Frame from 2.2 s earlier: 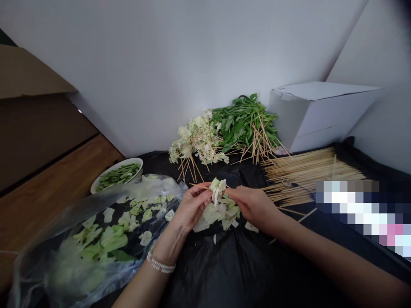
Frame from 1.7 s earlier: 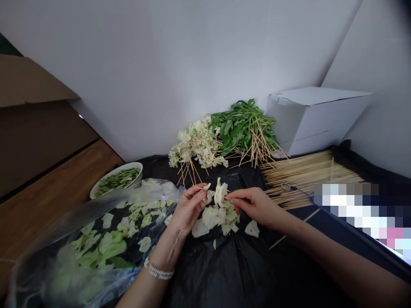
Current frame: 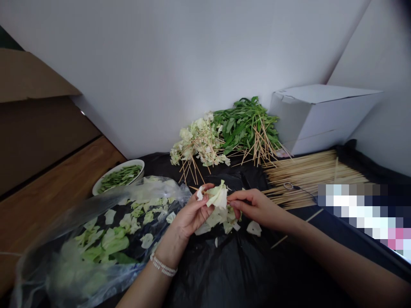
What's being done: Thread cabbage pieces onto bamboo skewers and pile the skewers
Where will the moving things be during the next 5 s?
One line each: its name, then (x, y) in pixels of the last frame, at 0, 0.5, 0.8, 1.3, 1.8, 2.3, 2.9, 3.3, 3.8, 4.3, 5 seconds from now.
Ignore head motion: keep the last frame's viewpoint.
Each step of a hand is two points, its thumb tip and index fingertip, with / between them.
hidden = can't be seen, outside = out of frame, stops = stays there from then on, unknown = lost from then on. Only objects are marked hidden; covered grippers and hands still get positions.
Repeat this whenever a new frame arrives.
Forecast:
bamboo skewer loaded with cabbage: (228, 201) (229, 196) (229, 196) (229, 199) (229, 197) (212, 183) (199, 183) (186, 169) (178, 159) (193, 147) (196, 149)
left hand: (211, 197)/(211, 187) (212, 195)/(211, 180) (207, 196)/(206, 176) (222, 206)/(213, 176) (218, 200)/(211, 176) (190, 179)/(186, 171) (219, 193)/(221, 193) (211, 189)/(215, 187) (199, 176)/(198, 177) (204, 156)/(202, 158) (207, 158)/(205, 158)
right hand: (230, 204)/(223, 209) (233, 199)/(226, 202) (233, 200)/(227, 204) (230, 202)/(227, 209) (231, 201)/(227, 207) (235, 196)/(232, 202) (229, 203)/(225, 209) (226, 210)/(226, 218) (229, 202)/(236, 214) (231, 198)/(235, 209) (242, 182)/(244, 190)

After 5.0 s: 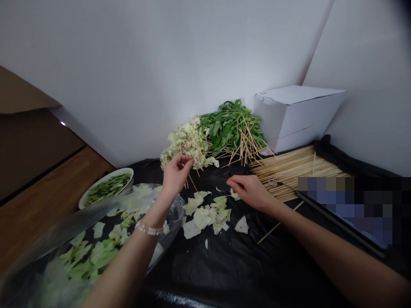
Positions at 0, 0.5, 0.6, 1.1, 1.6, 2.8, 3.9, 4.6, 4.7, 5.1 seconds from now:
bamboo skewer: hidden hidden hidden hidden (248, 191) (247, 200) (249, 200) (248, 201) (248, 201) (245, 197)
folded pale cabbage piece: hidden hidden hidden (192, 205) (192, 207) (212, 200) (215, 204) (218, 203) (216, 201) (207, 189)
left hand: (194, 163)/(192, 162) (200, 190)/(200, 192) (198, 189)/(199, 193) (191, 186)/(191, 190) (194, 199)/(193, 199) (216, 207)/(217, 192) (217, 205)/(215, 205) (221, 210)/(222, 197) (219, 205)/(221, 196) (212, 196)/(207, 187)
right hand: (228, 183)/(230, 191) (247, 183)/(243, 185) (251, 185)/(247, 188) (247, 183)/(247, 187) (233, 190)/(225, 189) (221, 200)/(226, 202) (225, 202)/(224, 205) (223, 202)/(222, 199) (221, 202)/(221, 197) (223, 196)/(222, 195)

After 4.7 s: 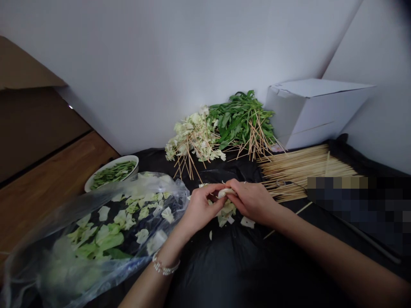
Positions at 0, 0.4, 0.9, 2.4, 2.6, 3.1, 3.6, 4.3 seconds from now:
bamboo skewer: (257, 195) (254, 191) (255, 191) (250, 193) (248, 193) (244, 191) (241, 184) (242, 184)
folded pale cabbage piece: (224, 193) (216, 181) (224, 184) (217, 183) (219, 184) (215, 185) (224, 179) (224, 180)
white cabbage piece: hidden hidden hidden hidden hidden hidden (207, 195) (205, 182)
left hand: (227, 197)/(229, 189) (220, 188)/(215, 179) (223, 188)/(222, 182) (215, 183)/(212, 180) (219, 186)/(215, 183) (213, 182)/(211, 182) (207, 182)/(207, 184) (204, 178)/(201, 181)
right hand: (229, 195)/(228, 190) (231, 188)/(229, 188) (231, 187)/(233, 190) (232, 190)/(225, 191) (231, 192)/(223, 191) (230, 190)/(225, 192) (235, 184)/(229, 183) (235, 185)/(228, 183)

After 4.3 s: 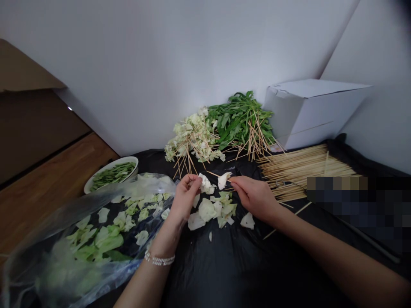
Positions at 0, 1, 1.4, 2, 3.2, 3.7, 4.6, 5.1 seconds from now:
bamboo skewer: (241, 185) (242, 189) (242, 189) (236, 179) (233, 183) (236, 182) (230, 185) (229, 185)
folded pale cabbage piece: (223, 181) (222, 185) (221, 186) (216, 173) (213, 178) (219, 176) (213, 181) (213, 181)
white cabbage piece: (205, 183) (204, 179) (209, 182) (210, 168) (207, 175) (213, 174) (206, 177) (206, 177)
small cabbage piece: (211, 190) (211, 190) (211, 190) (211, 190) (197, 176) (199, 176) (193, 174) (196, 174)
left hand: (204, 179)/(200, 182) (203, 179)/(199, 177) (208, 181)/(204, 178) (203, 180)/(203, 179) (201, 180)/(197, 174) (200, 179)/(195, 175) (197, 177)/(191, 175) (195, 174)/(192, 175)

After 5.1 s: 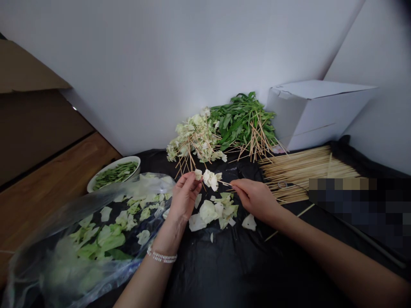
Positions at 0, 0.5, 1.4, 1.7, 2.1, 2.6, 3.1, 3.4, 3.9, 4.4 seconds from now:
small cabbage piece: (198, 175) (196, 176) (197, 178) (197, 178) (199, 178) (203, 179) (204, 179) (206, 178) (207, 171) (207, 170)
broad pale cabbage piece: (208, 211) (208, 211) (208, 211) (208, 211) (208, 211) (208, 211) (208, 211) (208, 211) (207, 210) (208, 191)
left hand: (197, 175)/(193, 175) (194, 176)/(191, 176) (195, 176)/(193, 175) (195, 177)/(193, 176) (197, 177)/(195, 177) (200, 177)/(197, 178) (202, 178)/(199, 179) (204, 179)/(201, 178) (212, 198)/(207, 200) (205, 185)/(202, 182)
right hand: (235, 187)/(228, 188) (234, 188)/(228, 188) (236, 189)/(228, 189) (236, 189)/(228, 188) (238, 191)/(229, 193) (237, 192)/(232, 198) (235, 192)/(233, 199) (236, 189)/(233, 194) (237, 184)/(232, 187) (237, 183)/(232, 187)

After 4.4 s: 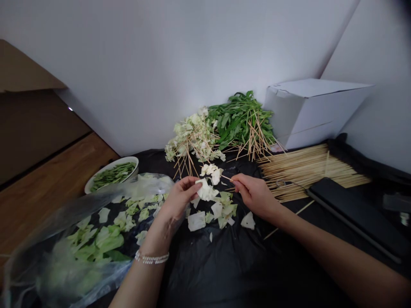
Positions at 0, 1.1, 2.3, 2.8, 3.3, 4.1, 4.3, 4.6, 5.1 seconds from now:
bamboo skewer: (232, 181) hidden (226, 185) (226, 185) (227, 187) (226, 184) (225, 187) (220, 189) (203, 159)
folded pale cabbage piece: (216, 175) hidden (215, 182) (216, 183) (216, 183) (215, 180) (211, 180) (206, 182) (191, 142)
white cabbage piece: (211, 171) hidden (208, 178) (210, 179) (211, 179) (210, 176) (208, 175) (201, 178) (187, 137)
small cabbage piece: (205, 169) hidden (201, 175) (203, 175) (206, 177) (206, 172) (205, 172) (197, 177) (184, 134)
broad pale cabbage piece: (206, 191) (224, 187) (191, 176) (195, 177) (204, 178) (202, 175) (201, 174) (194, 178) (179, 133)
left hand: (203, 185)/(201, 182) (215, 187)/(213, 181) (197, 177)/(193, 174) (198, 178)/(196, 176) (200, 181)/(200, 179) (222, 192)/(219, 185) (221, 189)/(218, 188) (217, 186)/(214, 184) (218, 186)/(218, 180)

